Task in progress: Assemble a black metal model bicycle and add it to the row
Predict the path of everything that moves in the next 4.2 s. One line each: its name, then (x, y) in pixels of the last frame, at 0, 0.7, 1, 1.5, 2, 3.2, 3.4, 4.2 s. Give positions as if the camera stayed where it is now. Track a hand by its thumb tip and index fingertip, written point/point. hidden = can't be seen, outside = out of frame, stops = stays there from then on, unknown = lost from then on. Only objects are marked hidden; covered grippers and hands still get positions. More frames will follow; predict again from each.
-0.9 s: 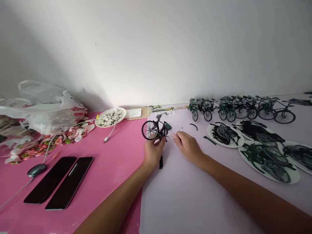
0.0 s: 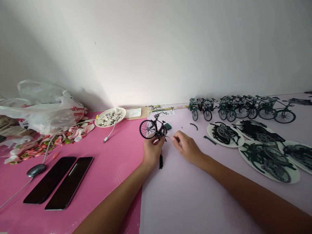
black metal model bicycle: (154, 128) (155, 129) (155, 129) (148, 126) (155, 127) (159, 128) (159, 129) (131, 119)
small black-handled screwdriver: (175, 138) (176, 139) (178, 139) (182, 134) (178, 138) stops
left hand: (165, 136)/(165, 134) (166, 137)/(165, 135) (166, 137)/(165, 135) (163, 134)/(161, 133) (169, 136)/(166, 133) (173, 141)/(170, 141) (168, 133)/(168, 137) (140, 121)/(140, 123)
right hand: (173, 139)/(176, 143) (174, 141)/(175, 140) (173, 138)/(181, 144) (177, 133)/(181, 139) (180, 129)/(176, 134) (178, 130)/(176, 132) (178, 130)/(176, 132) (173, 140)/(169, 136)

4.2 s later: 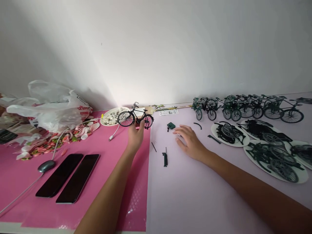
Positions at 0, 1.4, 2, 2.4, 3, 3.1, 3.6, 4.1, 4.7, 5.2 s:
black metal model bicycle: (136, 118) (155, 122) (152, 124) (161, 127) (169, 131) (169, 131) (165, 129) (166, 129) (160, 125) (145, 119)
left hand: (145, 120)/(145, 122) (160, 128)/(154, 127) (162, 129)/(150, 133) (169, 134)/(162, 131) (176, 138)/(171, 142) (176, 138)/(171, 142) (174, 136)/(170, 134) (172, 135)/(165, 132) (165, 131)/(159, 127) (152, 123)/(146, 122)
right hand: (177, 139)/(173, 135) (176, 141)/(164, 141) (174, 141)/(168, 142) (177, 135)/(179, 133) (175, 137)/(176, 136) (175, 137)/(176, 137) (176, 138)/(174, 133) (177, 138)/(178, 132) (193, 126)/(191, 121) (186, 130)/(184, 129)

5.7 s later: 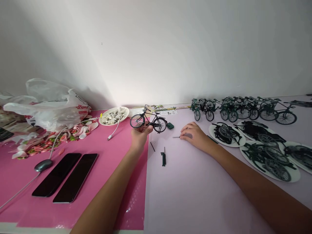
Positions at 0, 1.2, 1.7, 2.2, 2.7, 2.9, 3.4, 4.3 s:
black metal model bicycle: (149, 121) (168, 132) (172, 128) (174, 126) (171, 131) (164, 129) (167, 129) (166, 133)
small black-handled screwdriver: (180, 137) (197, 126) (200, 124) (194, 131) (191, 130) (189, 130) (185, 129) (180, 133)
left hand: (154, 125)/(148, 123) (172, 137)/(167, 133) (171, 134)/(167, 129) (173, 135)/(173, 131) (179, 139)/(175, 131) (176, 136)/(169, 131) (171, 134)/(167, 135) (172, 138)/(166, 133)
right hand: (178, 137)/(180, 138) (177, 131)/(186, 132) (181, 127)/(192, 129) (180, 128)/(193, 132) (175, 138)/(174, 135) (175, 142)/(172, 139) (191, 129)/(184, 135) (184, 129)/(180, 131)

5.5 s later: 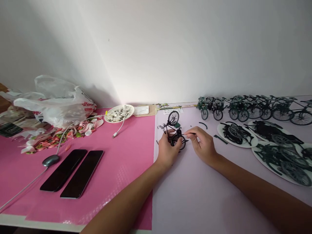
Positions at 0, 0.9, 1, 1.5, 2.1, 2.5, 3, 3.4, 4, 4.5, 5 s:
black metal model bicycle: (174, 132) (176, 134) (177, 134) (176, 134) (175, 134) (175, 133) (172, 131) (172, 130) (179, 119) (176, 126) (167, 124)
small black-handled screwdriver: (188, 135) (189, 136) (189, 136) (189, 133) (190, 134) (190, 133) (189, 128) (191, 135) (200, 129) (197, 131) (194, 133)
left hand: (181, 138)/(175, 132) (183, 140)/(178, 133) (183, 140)/(178, 133) (183, 140)/(177, 133) (182, 139)/(176, 132) (180, 138)/(174, 132) (176, 136)/(173, 131) (178, 135)/(173, 128) (177, 132)/(174, 128) (185, 133)/(185, 131) (175, 128)/(172, 132)
right hand: (189, 134)/(184, 136) (192, 134)/(181, 132) (194, 134)/(180, 132) (186, 134)/(182, 128) (185, 134)/(183, 127) (193, 132)/(186, 130) (190, 128)/(184, 130) (181, 133)/(182, 139) (190, 127)/(191, 131) (181, 137)/(181, 135) (189, 131)/(186, 135)

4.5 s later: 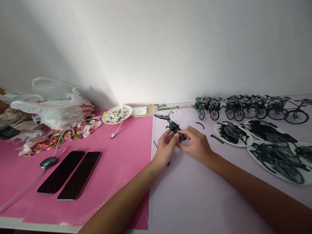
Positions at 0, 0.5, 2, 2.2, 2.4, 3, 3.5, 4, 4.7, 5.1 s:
black metal model bicycle: (173, 127) (164, 125) (162, 122) (166, 123) (173, 127) (175, 128) (176, 128) (175, 129) (170, 127) (167, 126)
small black-handled screwdriver: (193, 131) (190, 133) (189, 132) (186, 134) (187, 136) (189, 137) (189, 135) (191, 135) (203, 125) (203, 135)
left hand: (181, 133)/(181, 131) (171, 128)/(169, 132) (168, 127)/(168, 128) (171, 131)/(171, 131) (176, 135)/(177, 135) (178, 137)/(179, 134) (178, 135)/(178, 137) (179, 133)/(177, 138) (172, 130)/(173, 128) (169, 129)/(170, 127)
right hand: (177, 137)/(178, 135) (185, 131)/(183, 135) (184, 130)/(180, 131) (182, 133)/(177, 134) (180, 134)/(176, 135) (181, 134)/(177, 134) (180, 133)/(179, 134) (179, 133)/(181, 135) (194, 121)/(191, 128) (196, 147)/(198, 146)

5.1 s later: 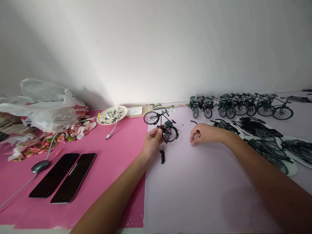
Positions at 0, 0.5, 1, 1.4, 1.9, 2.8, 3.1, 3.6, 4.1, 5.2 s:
black metal model bicycle: (161, 125) (162, 126) (163, 126) (163, 125) (163, 126) (162, 125) (162, 126) (159, 124) (167, 128) (169, 128)
small black-handled screwdriver: (197, 133) (194, 136) (192, 138) (192, 138) (187, 140) (187, 141) (186, 141) (189, 131) (185, 135) (184, 133)
left hand: (163, 128)/(165, 126) (164, 128)/(166, 127) (165, 129)/(167, 127) (164, 129)/(167, 127) (165, 129)/(167, 127) (164, 129)/(167, 127) (164, 129)/(167, 128) (162, 127)/(164, 126) (171, 131)/(165, 142) (172, 132)/(165, 142)
right hand: (191, 145)/(193, 144) (189, 147)/(191, 147) (190, 149)/(189, 148) (191, 149)/(189, 149) (184, 147)/(183, 146) (183, 149)/(184, 150) (183, 149)/(184, 151) (182, 136)/(183, 137) (175, 133)/(174, 135) (171, 134)/(171, 135)

